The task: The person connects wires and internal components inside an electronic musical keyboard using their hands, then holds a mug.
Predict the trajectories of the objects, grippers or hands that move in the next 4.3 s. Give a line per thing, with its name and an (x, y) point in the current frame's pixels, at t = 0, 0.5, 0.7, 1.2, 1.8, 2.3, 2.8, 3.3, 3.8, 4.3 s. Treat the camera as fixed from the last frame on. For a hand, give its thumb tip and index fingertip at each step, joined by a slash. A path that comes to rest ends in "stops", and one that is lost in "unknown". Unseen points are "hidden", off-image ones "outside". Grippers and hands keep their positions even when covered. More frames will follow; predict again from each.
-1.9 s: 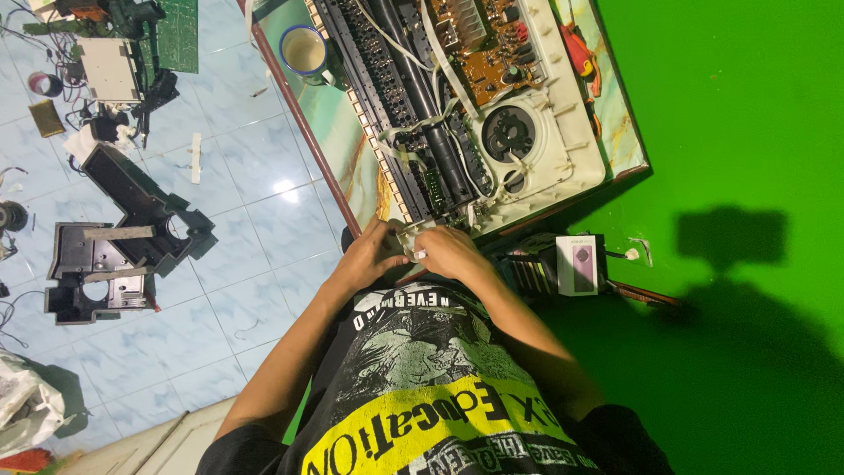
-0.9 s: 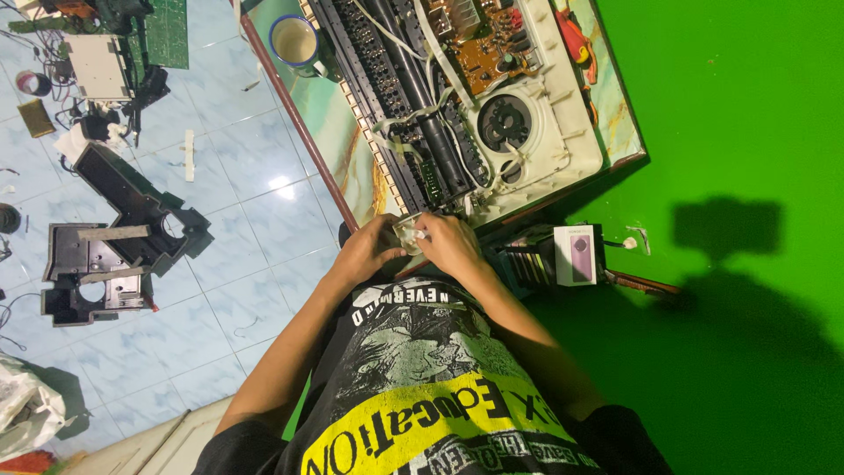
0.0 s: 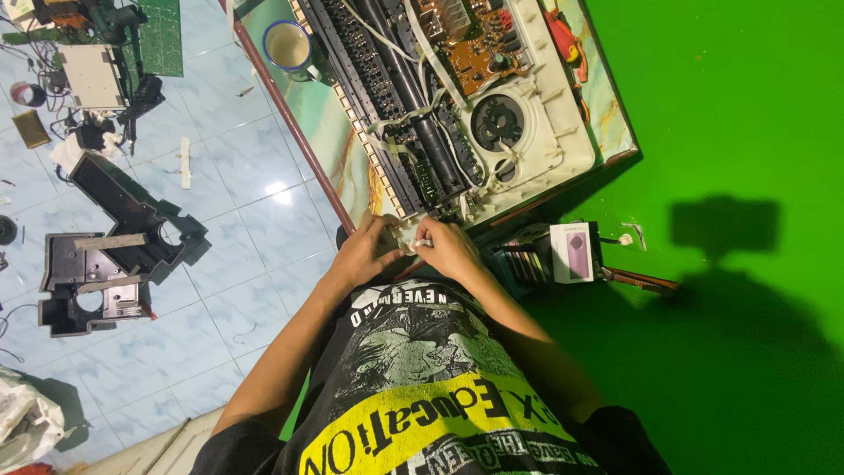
small white tissue wad: (421, 243) (439, 229) (440, 229) (409, 226) (409, 224) (415, 241) (417, 233) (415, 243) (404, 238) (403, 233)
left hand: (401, 255)/(394, 221) (396, 249)/(393, 233) (398, 247)/(396, 235) (401, 247)/(401, 236) (400, 248)/(398, 233) (402, 247)/(398, 234) (395, 241)/(393, 223) stops
right hand: (418, 246)/(422, 238) (437, 231)/(439, 222) (436, 234)/(435, 225) (418, 237)/(420, 238) (418, 244)/(419, 242) (414, 246)/(420, 235) (421, 234)/(420, 227) (427, 239)/(417, 234) (416, 234)/(410, 229) (413, 233)/(408, 225)

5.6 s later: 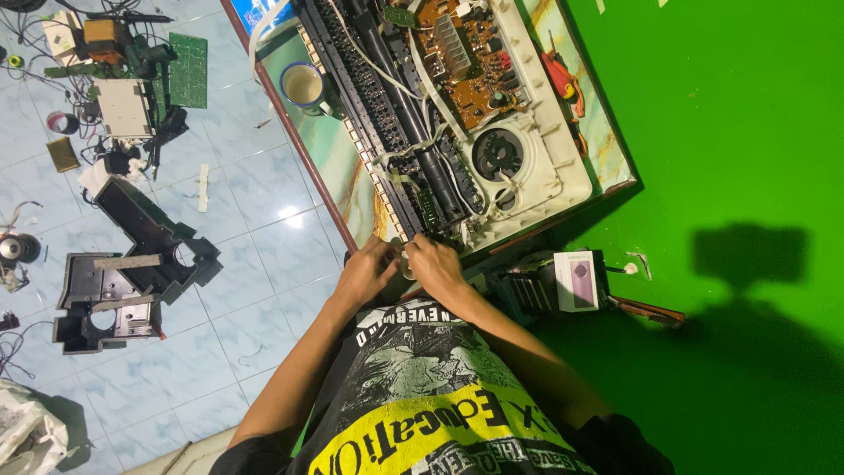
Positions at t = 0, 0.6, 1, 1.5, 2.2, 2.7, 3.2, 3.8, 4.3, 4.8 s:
small white tissue wad: (405, 255) (408, 257) (410, 258) (413, 260) (441, 250) (430, 246) (424, 247) stops
right hand: (419, 258)/(415, 250) (427, 266)/(421, 264) (429, 259)/(422, 254) (427, 264)/(423, 263) (442, 252)/(443, 246) (442, 246)/(431, 238) (438, 248)/(428, 239) (439, 247)/(431, 238) (436, 246)/(431, 238) (431, 244)/(434, 236)

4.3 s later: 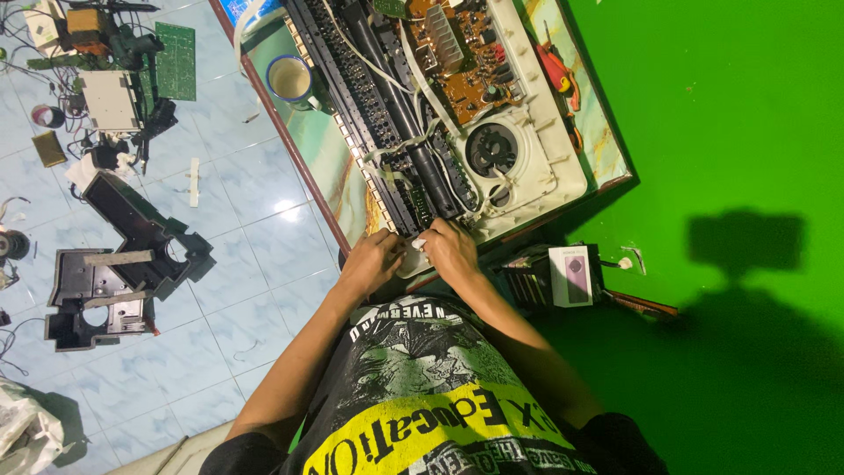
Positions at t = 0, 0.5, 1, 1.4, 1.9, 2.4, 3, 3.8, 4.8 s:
small white tissue wad: (418, 243) (417, 241) (417, 239) (430, 238) (438, 240) (432, 250) (424, 258) (414, 253) (425, 255)
left hand: (401, 258)/(400, 245) (401, 256)/(400, 245) (402, 256)/(400, 244) (398, 261)/(399, 247) (398, 263)/(401, 247) (407, 261)/(404, 249) (411, 267)/(410, 255) (402, 262)/(402, 250) (399, 276)/(396, 255)
right hand: (429, 245)/(424, 236) (425, 243)/(427, 234) (422, 244)/(427, 239) (435, 243)/(441, 237) (436, 243)/(444, 235) (433, 255)/(434, 246) (425, 262)/(423, 254) (415, 260)/(415, 249) (445, 253)/(435, 252)

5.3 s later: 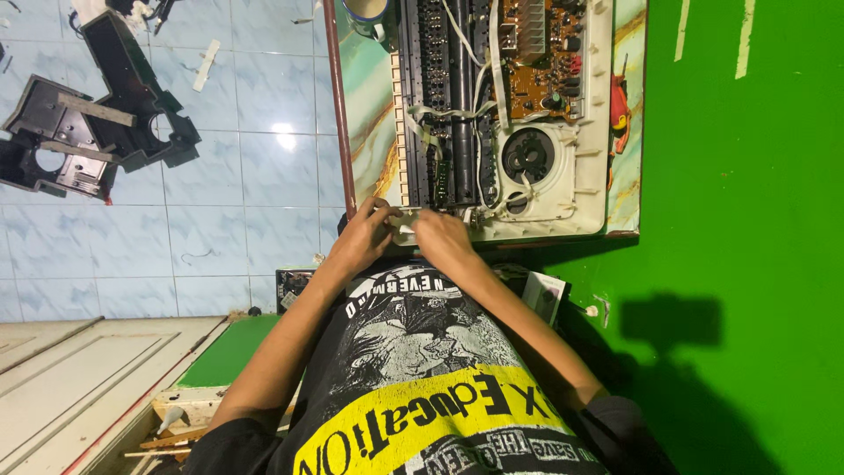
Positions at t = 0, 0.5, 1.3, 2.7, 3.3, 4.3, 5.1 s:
right hand: (430, 237)/(424, 235) (421, 240)/(420, 239) (421, 227)/(420, 225) (420, 222)/(413, 220) (409, 233)/(410, 222) stops

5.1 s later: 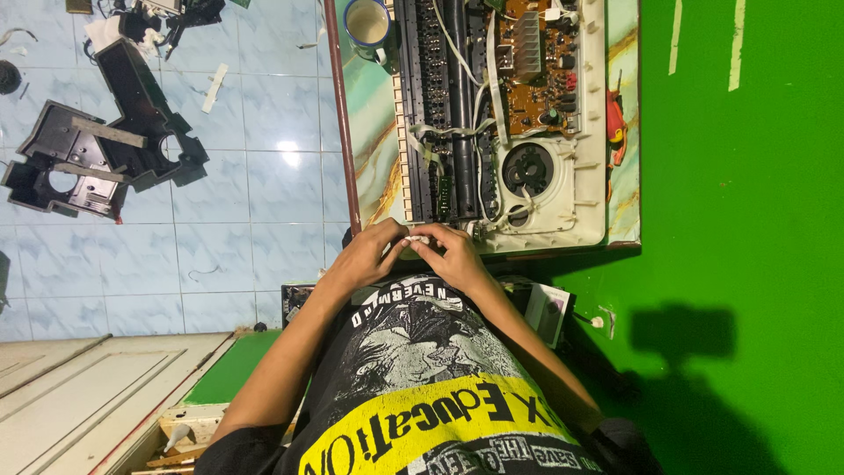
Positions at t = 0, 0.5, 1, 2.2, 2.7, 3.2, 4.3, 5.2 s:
left hand: (405, 243)/(403, 235) (403, 241)/(399, 241) (405, 246)/(398, 244) (401, 239)/(393, 242) (398, 239)/(391, 245) (391, 240)/(388, 236) stops
right hand: (413, 245)/(413, 231) (411, 247)/(413, 239) (412, 248)/(412, 241) (408, 247)/(410, 236) (411, 251)/(410, 240) (405, 254)/(409, 246) (413, 252)/(418, 247) (429, 254)/(426, 247)

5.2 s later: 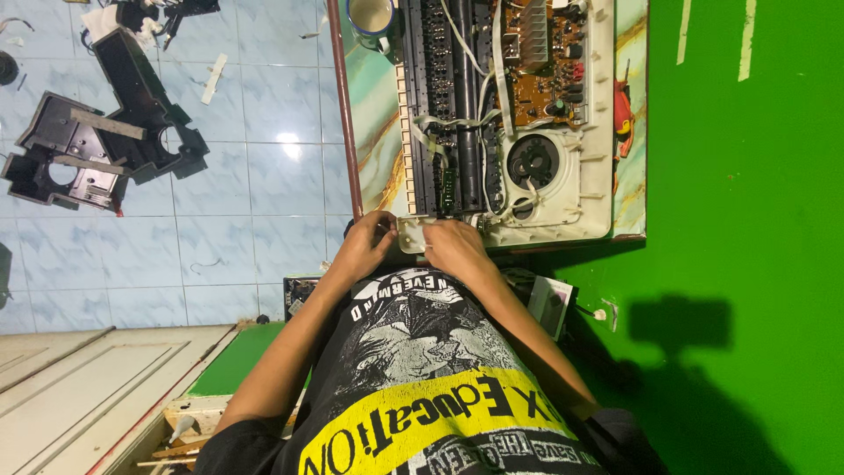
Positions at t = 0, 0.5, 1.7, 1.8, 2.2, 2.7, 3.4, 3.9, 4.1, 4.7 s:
white enamel mug with blue rim: (371, 16) (371, 16) (369, 20) (369, 20) (373, 20) (371, 37) (373, 54) (393, 143) (406, 189) (424, 234)
small white tissue wad: (427, 245) hidden (391, 44) (391, 45) (386, 44) (389, 43) (387, 60) (427, 151) (434, 193) (426, 233)
left hand: (394, 233)/(392, 221) (397, 218)/(393, 208) (383, 73)/(344, 11) (385, 68)/(345, 7) (388, 68)/outside (378, 76)/(347, 25) (350, 71)/(355, 81) (363, 144)/(364, 157) (377, 186)/(376, 195) (399, 227)/(394, 233)
right hand: (433, 247)/(430, 241) (432, 241)/(432, 245) (392, 49)/(394, 39) (390, 48)/(393, 39) (385, 50)/(389, 39) (390, 49)/(394, 39) (387, 67)/(391, 56) (430, 159)/(428, 143) (437, 202)/(435, 187) (436, 235)/(437, 230)

